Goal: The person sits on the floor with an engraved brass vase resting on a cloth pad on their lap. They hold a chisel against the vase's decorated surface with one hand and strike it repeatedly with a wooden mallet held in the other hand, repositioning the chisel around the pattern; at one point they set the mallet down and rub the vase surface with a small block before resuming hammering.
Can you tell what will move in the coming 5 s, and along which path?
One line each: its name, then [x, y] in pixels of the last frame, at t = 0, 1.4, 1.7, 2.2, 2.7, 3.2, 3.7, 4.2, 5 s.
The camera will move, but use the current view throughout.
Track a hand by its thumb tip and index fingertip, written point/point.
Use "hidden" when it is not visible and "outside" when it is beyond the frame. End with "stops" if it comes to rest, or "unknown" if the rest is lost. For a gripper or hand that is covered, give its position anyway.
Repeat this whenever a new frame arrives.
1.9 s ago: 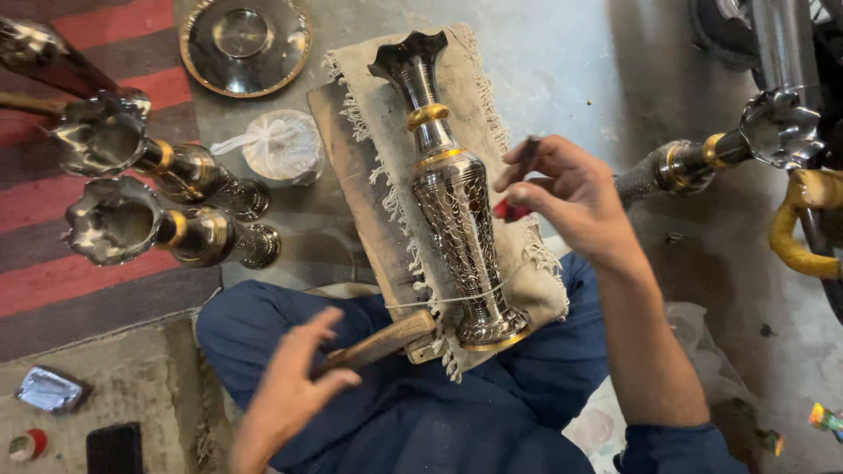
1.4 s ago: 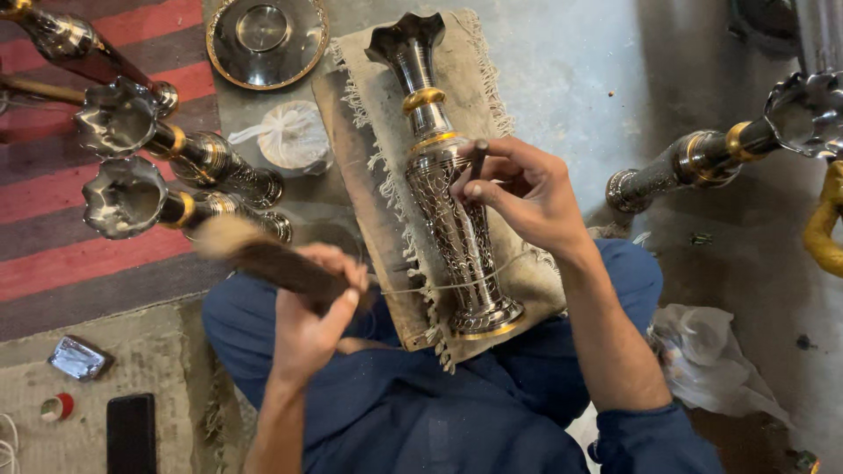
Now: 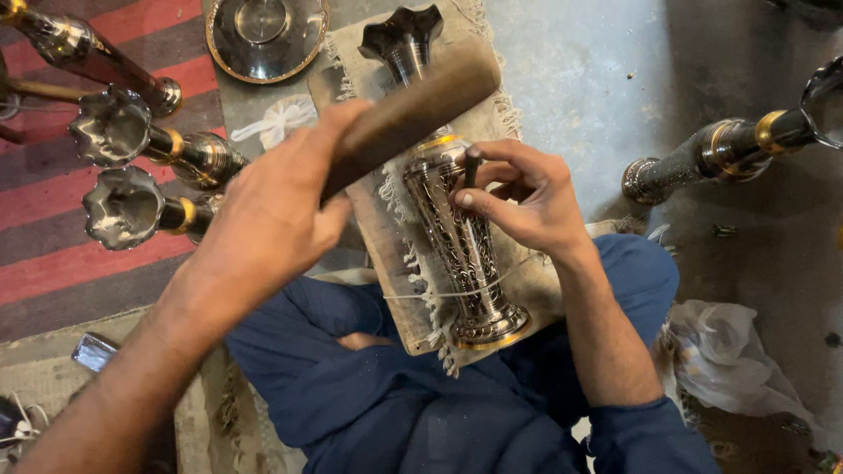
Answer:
wooden mallet stick: [362, 147] [359, 129] [338, 146] [351, 128] [326, 170] [305, 197] [355, 169] [349, 145] [347, 144]
small metal chisel with red band: [470, 179] [472, 182] [472, 184] [469, 175] [459, 176] [494, 189] [489, 195] [488, 198] [484, 201]
left hand: [334, 192]/[358, 106] [335, 177]/[361, 84] [324, 176]/[357, 87] [325, 190]/[336, 79] [308, 195]/[336, 108] [369, 242]/[343, 197] [333, 213]/[345, 145] [340, 169]/[399, 90] [340, 164]/[392, 88]
right hand: [465, 199]/[467, 154] [470, 200]/[464, 160] [469, 199]/[463, 161] [465, 192]/[460, 155] [462, 192]/[463, 151] [488, 206]/[491, 166] [480, 208]/[495, 167] [480, 207]/[493, 166] [478, 211]/[487, 171]

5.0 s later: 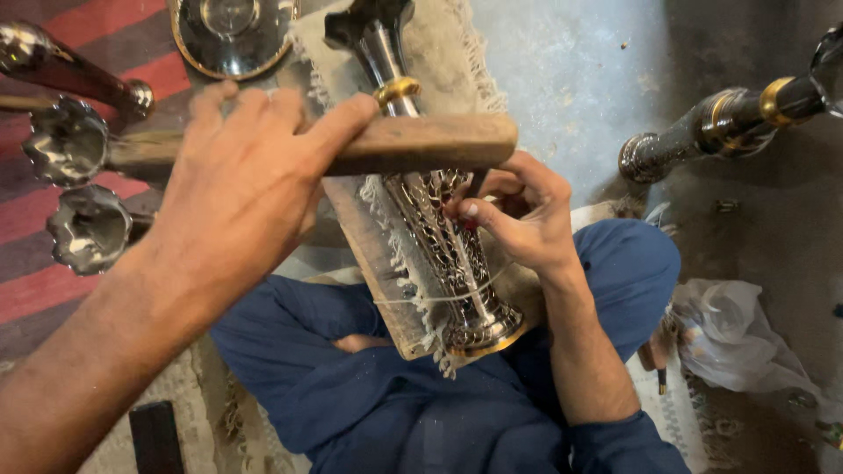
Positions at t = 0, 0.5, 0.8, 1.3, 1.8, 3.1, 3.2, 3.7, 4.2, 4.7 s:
wooden mallet stick: [316, 147] [348, 120] [321, 134] [315, 126] [297, 128] [378, 129] [318, 138] [330, 148] [331, 134] [358, 127]
small metal chisel with red band: [473, 194] [473, 193] [473, 191] [476, 185] [468, 184] [492, 200] [491, 200] [485, 203] stops
left hand: [313, 167]/[361, 83] [313, 164]/[366, 80] [313, 160]/[366, 78] [302, 143]/[366, 77] [304, 153]/[358, 56] [350, 170]/[394, 75] [338, 166]/[392, 86] [331, 147]/[400, 83] [317, 151]/[387, 85] [331, 161]/[391, 75]
right hand: [467, 204]/[474, 161] [467, 204]/[468, 165] [469, 204]/[470, 167] [469, 198]/[467, 160] [464, 201]/[464, 156] [476, 213]/[499, 171] [475, 212]/[498, 172] [472, 213]/[491, 174] stops

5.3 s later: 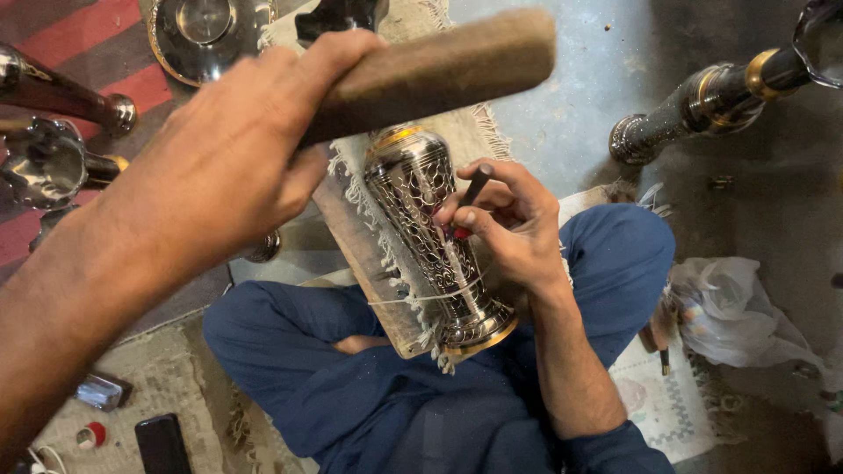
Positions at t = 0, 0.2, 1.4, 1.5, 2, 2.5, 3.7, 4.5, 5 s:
wooden mallet stick: [349, 103] [325, 123] [310, 257] [314, 269] [287, 317] [316, 258] [300, 239] [300, 233] [317, 242]
small metal chisel with red band: [469, 199] [469, 188] [531, 198] [518, 196] [425, 208] [415, 206] stops
left hand: [300, 140]/[366, 65] [298, 152]/[359, 71] [317, 302]/[308, 249] [326, 315]/[317, 274] [362, 324]/[329, 293] [337, 306]/[294, 247] [326, 285]/[283, 218] [322, 278]/[285, 217] [322, 277]/[287, 214]
right hand: [463, 214]/[465, 168] [460, 206]/[465, 160] [519, 207]/[535, 159] [507, 212]/[512, 171] [440, 227]/[408, 187] [433, 225]/[404, 187] stops

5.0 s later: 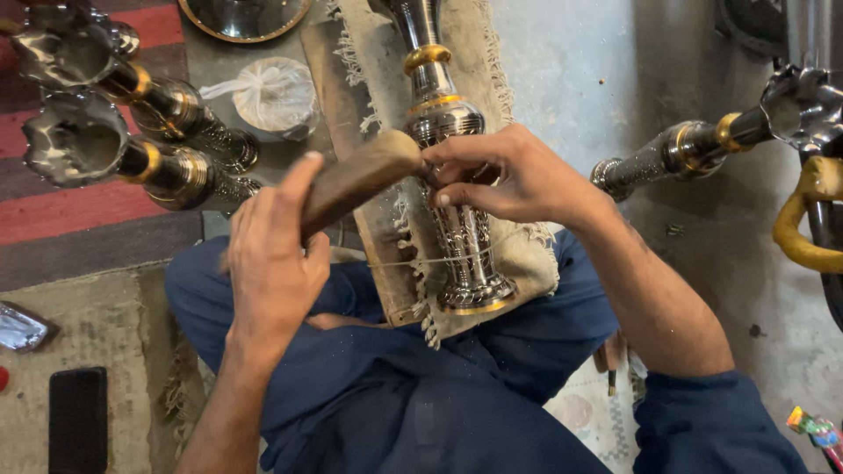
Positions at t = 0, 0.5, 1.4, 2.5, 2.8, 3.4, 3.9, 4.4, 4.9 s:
wooden mallet stick: [329, 196] [307, 179] [300, 239] [317, 185] [330, 196] [333, 198] [318, 183] [340, 203] [329, 212]
left hand: [323, 236]/[312, 159] [321, 235]/[308, 157] [364, 280]/[332, 219] [329, 239]/[299, 170] [327, 234]/[310, 158] [329, 229]/[314, 157] [331, 228]/[316, 159] [330, 221]/[306, 156] [325, 239]/[331, 170]
right hand: [443, 198]/[423, 158] [446, 197]/[426, 157] [444, 202]/[430, 157] [443, 201]/[431, 161] [442, 202]/[432, 160] [444, 202]/[431, 159] [447, 200]/[432, 158] [448, 202]/[432, 159] [456, 200]/[440, 161]

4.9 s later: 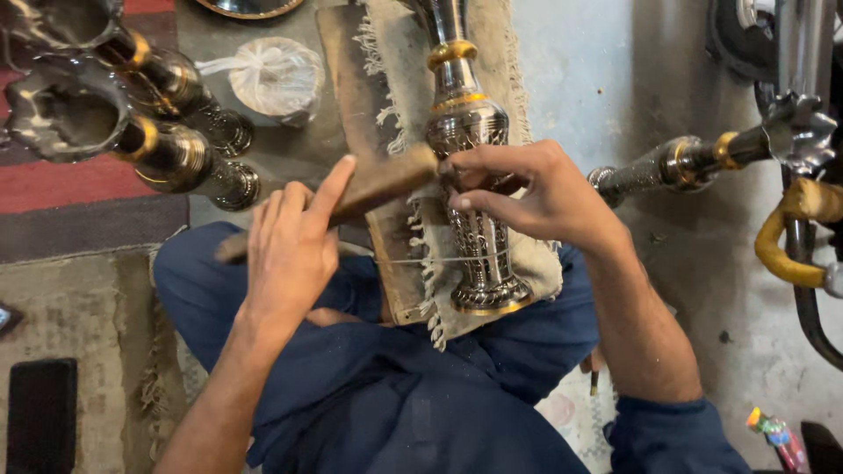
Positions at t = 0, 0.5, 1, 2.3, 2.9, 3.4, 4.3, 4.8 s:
wooden mallet stick: [332, 204] [306, 269] [308, 264] [345, 166] [359, 143] [365, 143] [360, 113] [338, 143]
small metal chisel with red band: [450, 183] [552, 165] [520, 177] [462, 178] [471, 173] [468, 173] stops
left hand: [326, 232]/[340, 161] [386, 291]/[390, 244] [483, 324]/[526, 287] [325, 209]/[359, 116] [334, 194]/[355, 93] [335, 182]/[369, 97] [332, 175]/[373, 89] [321, 174]/[361, 90]
right hand: [468, 200]/[455, 160] [543, 176]/[553, 141] [513, 191]/[519, 151] [471, 199]/[469, 157] [467, 197]/[472, 150] stops

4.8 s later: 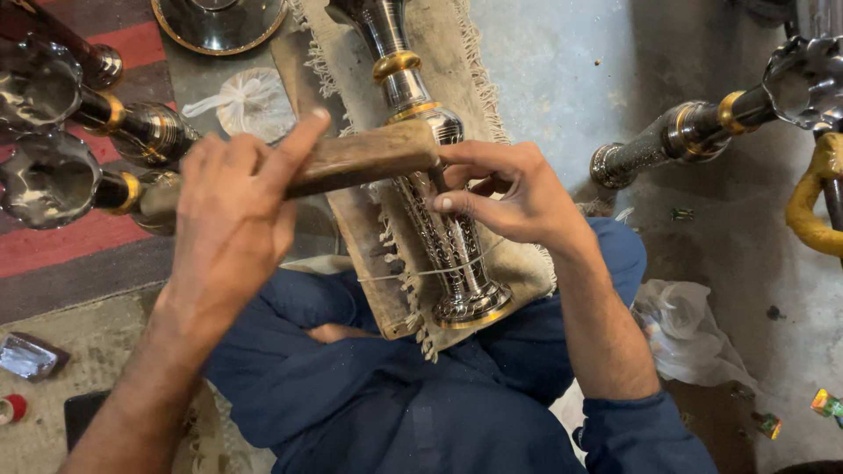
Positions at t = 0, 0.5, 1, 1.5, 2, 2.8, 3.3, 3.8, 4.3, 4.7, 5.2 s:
wooden mallet stick: [296, 171] [220, 173] [328, 154] [308, 145] [301, 149] [302, 150] [324, 127] [298, 148] [310, 138] [290, 146] [293, 163]
small metal chisel with red band: [439, 182] [471, 173] [463, 178] [456, 177] [467, 170] [462, 174] [461, 173] [459, 177] [458, 176] [461, 175] [483, 168]
left hand: [293, 201]/[309, 116] [319, 218]/[275, 143] [334, 217]/[318, 152] [305, 183]/[322, 91] [289, 194]/[296, 108] [309, 183]/[321, 95] [307, 172]/[322, 82] [312, 175]/[327, 82] [287, 164]/[334, 91] [286, 168]/[325, 92] [358, 231]/[340, 167]
right hand: [445, 203]/[436, 154] [465, 188]/[467, 151] [459, 197]/[456, 150] [459, 199]/[455, 151] [460, 189]/[469, 143] [457, 189]/[460, 148] [455, 190]/[457, 144] [455, 193]/[457, 145] [452, 195]/[452, 149] [461, 191]/[461, 143] [472, 181]/[483, 136]

